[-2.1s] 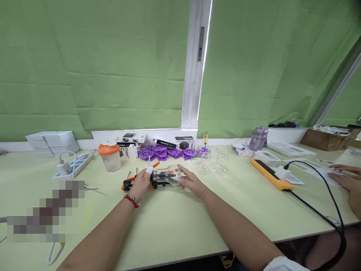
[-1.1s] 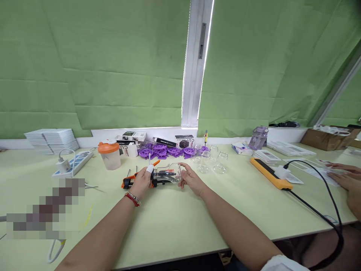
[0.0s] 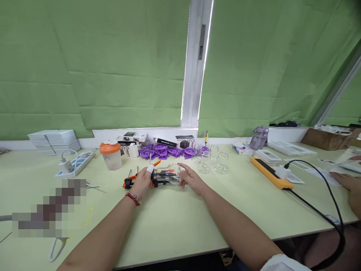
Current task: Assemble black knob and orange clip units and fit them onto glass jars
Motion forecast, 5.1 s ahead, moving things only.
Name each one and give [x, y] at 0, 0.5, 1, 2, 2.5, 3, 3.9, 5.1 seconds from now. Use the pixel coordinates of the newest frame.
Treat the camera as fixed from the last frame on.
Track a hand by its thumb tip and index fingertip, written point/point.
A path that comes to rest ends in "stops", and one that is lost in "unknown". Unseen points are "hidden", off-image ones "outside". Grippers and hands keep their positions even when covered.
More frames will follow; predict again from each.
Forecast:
right hand: [181, 171]/[178, 163] [181, 172]/[179, 163] [180, 175]/[179, 163] [179, 178]/[178, 163] [179, 177]/[177, 163] [178, 178]/[178, 162] [182, 170]/[176, 168] [180, 175]/[179, 161]

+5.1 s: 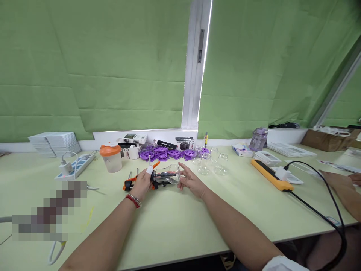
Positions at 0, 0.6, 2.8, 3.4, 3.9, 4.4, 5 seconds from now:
clear glass jar: [168, 175] [169, 175] [170, 176] [170, 176] [175, 173] [182, 160] [182, 158]
black knob and orange clip unit: [155, 176] [155, 176] hidden [156, 177] [162, 173] [179, 154] [182, 152]
right hand: [180, 177]/[179, 163] [179, 179]/[179, 162] [179, 175]/[177, 166] [180, 174]/[177, 166] [177, 182]/[179, 163] [180, 169]/[189, 161] [178, 167]/[187, 161]

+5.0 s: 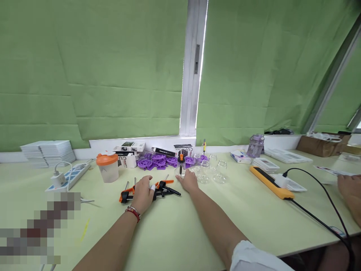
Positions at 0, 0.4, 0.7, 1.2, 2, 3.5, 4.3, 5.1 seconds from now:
clear glass jar: [204, 172] [204, 172] [204, 172] [204, 172] [201, 168] [169, 187] stops
black knob and orange clip unit: [164, 187] [164, 187] [166, 182] [156, 185] [146, 184] [157, 188] stops
left hand: [152, 185]/[152, 178] [151, 186]/[152, 179] [152, 183]/[152, 178] [155, 177]/[151, 172] [143, 175]/[145, 180] [156, 180]/[157, 187] [155, 180]/[157, 186] [151, 179]/[156, 183]
right hand: [177, 176]/[187, 169] [174, 186]/[177, 186] [176, 185]/[175, 188] [180, 181]/[182, 172] [196, 175]/[207, 169] [182, 193]/[172, 181] [180, 186]/[180, 176] [182, 184]/[178, 176]

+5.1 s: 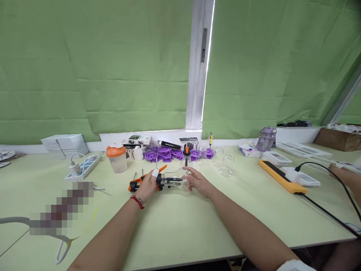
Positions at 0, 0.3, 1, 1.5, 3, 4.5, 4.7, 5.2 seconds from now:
right hand: [187, 176]/[183, 168] [189, 170]/[183, 168] [188, 172]/[182, 172] [187, 174]/[181, 176] [186, 176]/[183, 167] stops

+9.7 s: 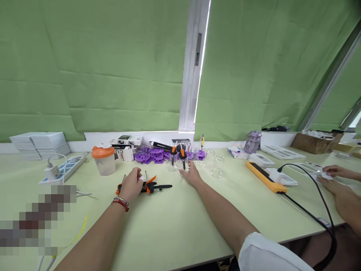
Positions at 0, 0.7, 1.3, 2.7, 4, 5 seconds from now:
clear glass jar: [199, 158] [199, 158] [194, 158] [184, 177] [176, 186] [175, 188]
black knob and orange clip unit: [151, 187] [153, 185] [155, 186] [146, 181] [159, 189] [157, 189]
left hand: [143, 177]/[143, 172] [155, 187]/[155, 183] [153, 194]/[159, 182] [149, 189]/[149, 177] [160, 188]/[160, 183] [158, 186]/[157, 192]
right hand: [181, 169]/[188, 161] [180, 163]/[186, 159] [189, 163]/[199, 156] [191, 180]/[189, 168] [183, 193]/[180, 175] [182, 185]/[180, 177]

